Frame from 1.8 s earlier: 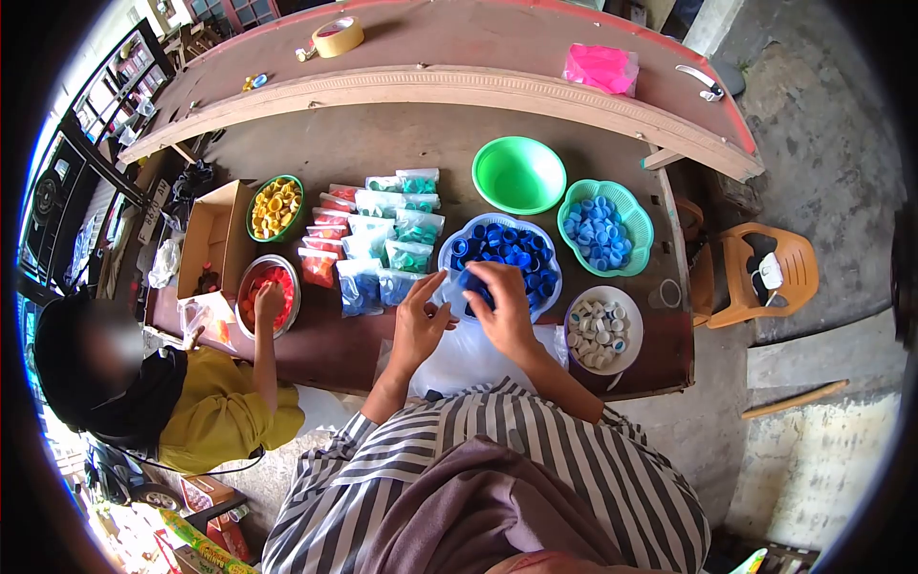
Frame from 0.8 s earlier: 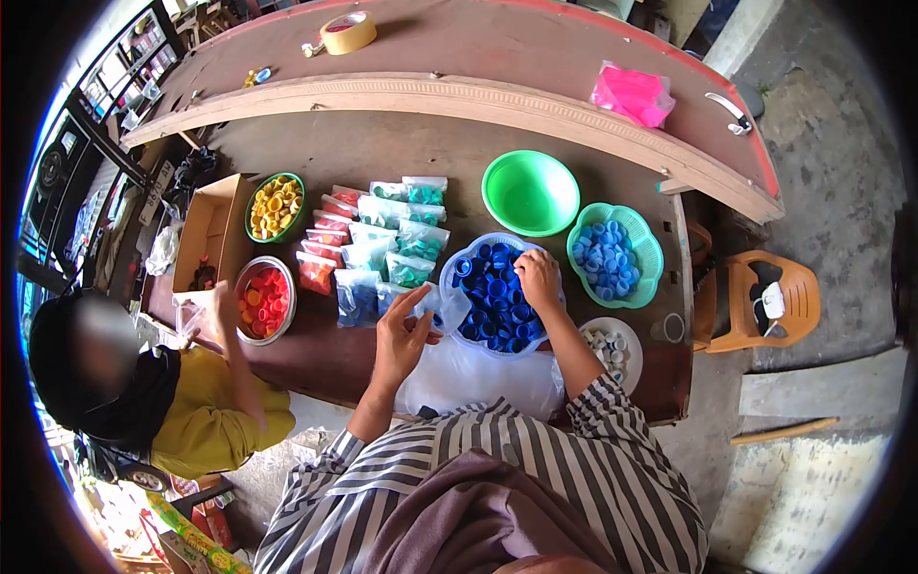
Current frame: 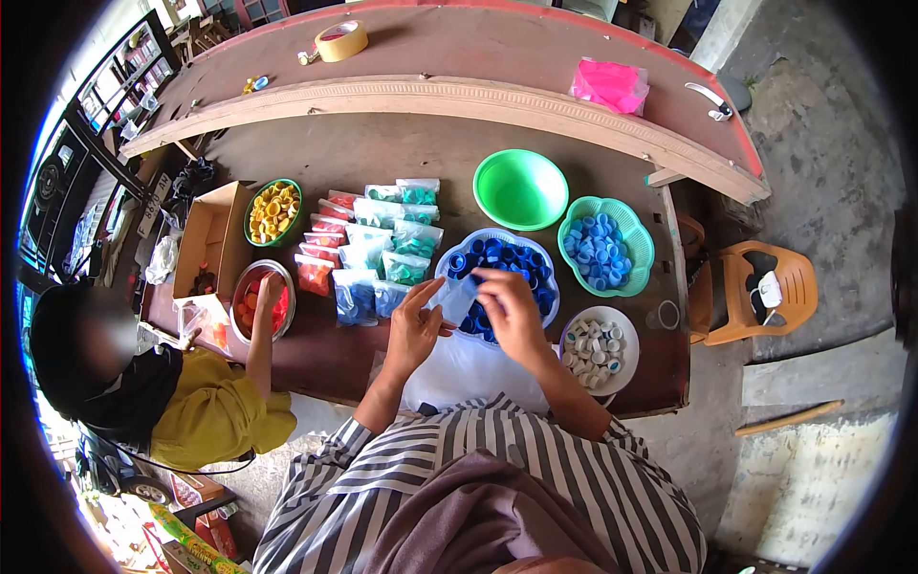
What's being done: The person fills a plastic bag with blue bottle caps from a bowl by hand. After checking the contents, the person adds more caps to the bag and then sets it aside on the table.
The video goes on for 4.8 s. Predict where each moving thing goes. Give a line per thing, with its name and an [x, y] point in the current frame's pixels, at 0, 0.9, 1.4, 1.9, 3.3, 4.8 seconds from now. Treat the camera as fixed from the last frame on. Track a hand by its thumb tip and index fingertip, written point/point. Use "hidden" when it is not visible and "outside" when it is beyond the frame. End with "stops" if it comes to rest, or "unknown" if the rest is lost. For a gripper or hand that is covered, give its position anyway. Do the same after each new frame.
clear plastic bag with blue caps: [456, 298] [448, 292] [450, 292] [415, 302] [409, 309] [409, 312]
left hand: [438, 308]/[443, 279] [426, 301]/[433, 273] [429, 298]/[437, 270] [398, 305]/[405, 277] [389, 310]/[397, 282] [388, 313]/[395, 284]
right hand: [484, 296]/[484, 284] [522, 261]/[525, 258] [478, 284]/[472, 274] [539, 275]/[536, 271] [503, 325]/[502, 313] [515, 317]/[517, 308]

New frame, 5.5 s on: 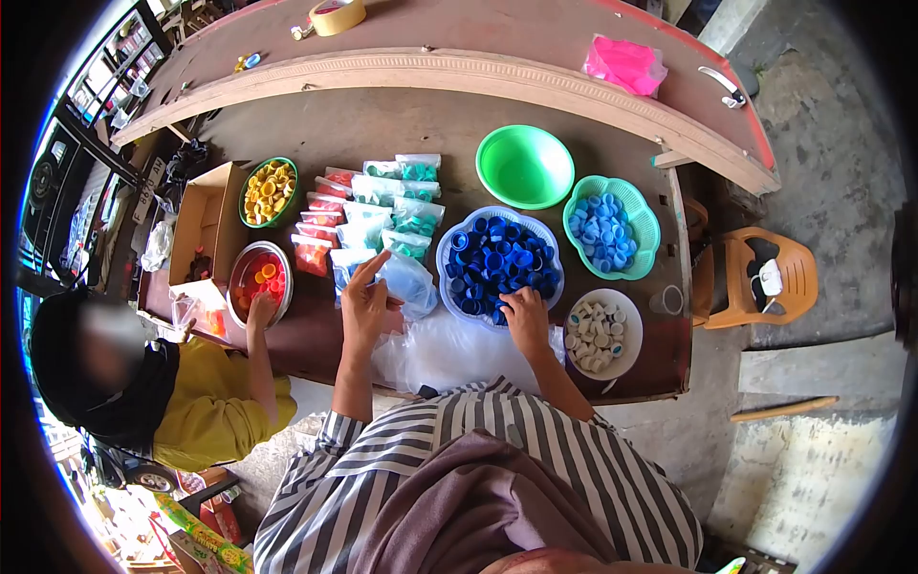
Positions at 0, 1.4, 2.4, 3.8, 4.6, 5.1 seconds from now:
clear plastic bag with blue caps: [407, 286] [431, 317] [502, 309] [501, 317] [500, 283] [500, 288]
left hand: [381, 284]/[388, 254] [402, 304]/[399, 259] [466, 368]/[471, 335] [468, 355]/[473, 334] [470, 340]/[478, 315] [473, 333]/[480, 327]
right hand: [503, 309]/[502, 298] [452, 307]/[442, 288] [552, 271]/[553, 264] [539, 256]/[551, 265] [519, 278]/[512, 268] [523, 285]/[515, 269]

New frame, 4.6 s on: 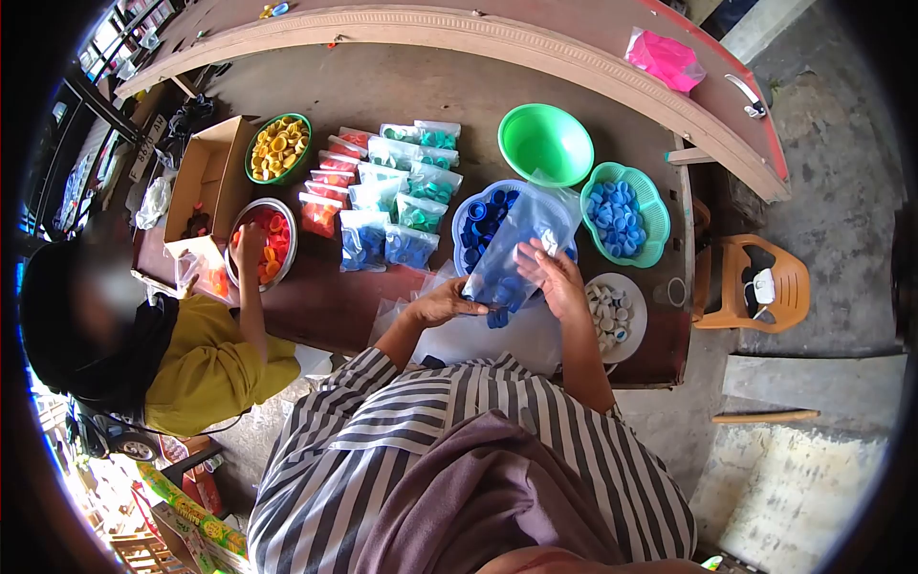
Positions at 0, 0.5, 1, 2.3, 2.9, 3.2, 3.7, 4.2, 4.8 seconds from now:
clear plastic bag with blue caps: [519, 255] [519, 261] [523, 260] [500, 286] [504, 278] [509, 267] [501, 282] stops
left hand: [485, 311]/[494, 287] [488, 304]/[494, 299] [490, 299]/[495, 295] [466, 321]/[464, 318] [469, 306]/[465, 301] [473, 281]/[459, 256] [469, 328]/[469, 315] [468, 314]/[464, 310] [478, 308]/[472, 296]
right hand: [540, 252]/[531, 242] [544, 260]/[537, 243] [555, 251]/[543, 234] [518, 322]/[518, 321] [515, 319]/[532, 294] [523, 301]/[536, 279] [509, 337]/[514, 321] [517, 324]/[523, 320] [507, 322]/[516, 309]

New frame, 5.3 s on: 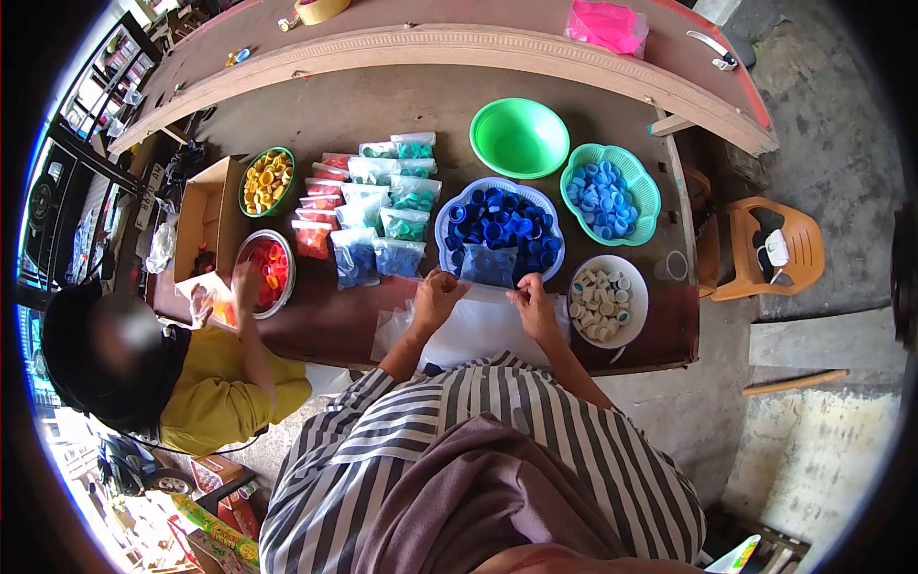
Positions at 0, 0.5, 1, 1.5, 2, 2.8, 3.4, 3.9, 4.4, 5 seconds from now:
clear plastic bag with blue caps: [488, 270] [480, 262] [390, 283] [376, 280] stops
empty clear plastic bag: hidden hidden hidden hidden hidden hidden [469, 326] [469, 327] [484, 309] [474, 318]
left hand: [464, 287]/[455, 286] [469, 276]/[470, 258] [376, 259]/[378, 265] [364, 254]/[354, 256] [385, 274]/[367, 258] [423, 331]/[421, 318] [448, 352]/[441, 310] [445, 320]/[446, 308] [437, 309]/[436, 309] [432, 298]/[419, 287]
right hand: [505, 294]/[516, 289] [506, 277]/[510, 269] [457, 284]/[456, 265] [530, 282]/[529, 268] [572, 257]/[572, 243] [504, 318]/[504, 311] [513, 329]/[513, 326] [495, 337]/[498, 318] [526, 289]/[526, 289] [519, 287]/[533, 292]

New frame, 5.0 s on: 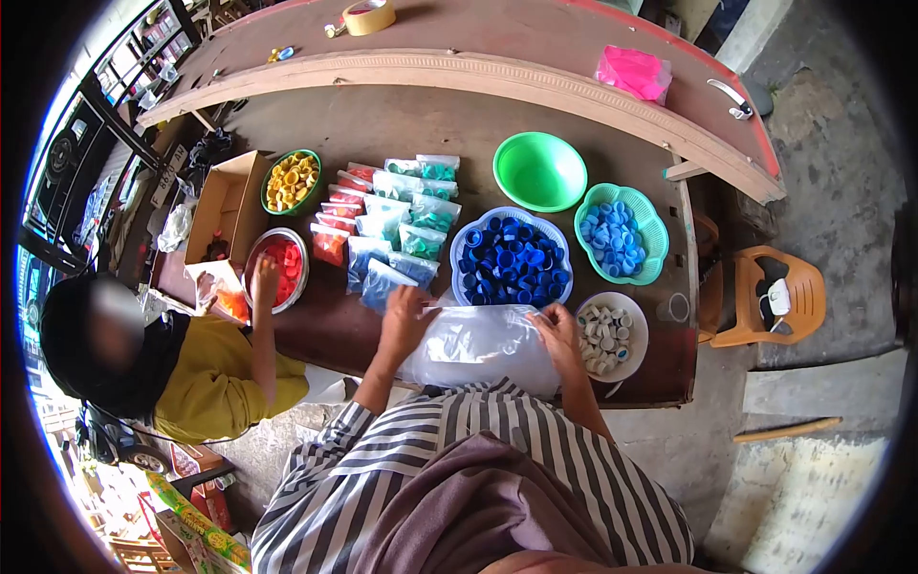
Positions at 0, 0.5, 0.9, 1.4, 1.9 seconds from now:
left hand: [441, 315]/[431, 304] [471, 339]/[465, 330] [456, 340]/[472, 330] [454, 334]/[468, 307] [455, 319]/[468, 295]
right hand: [526, 314]/[539, 320] [487, 339]/[491, 341] [485, 348]/[495, 332] [507, 315]/[510, 308] [524, 289]/[528, 287]

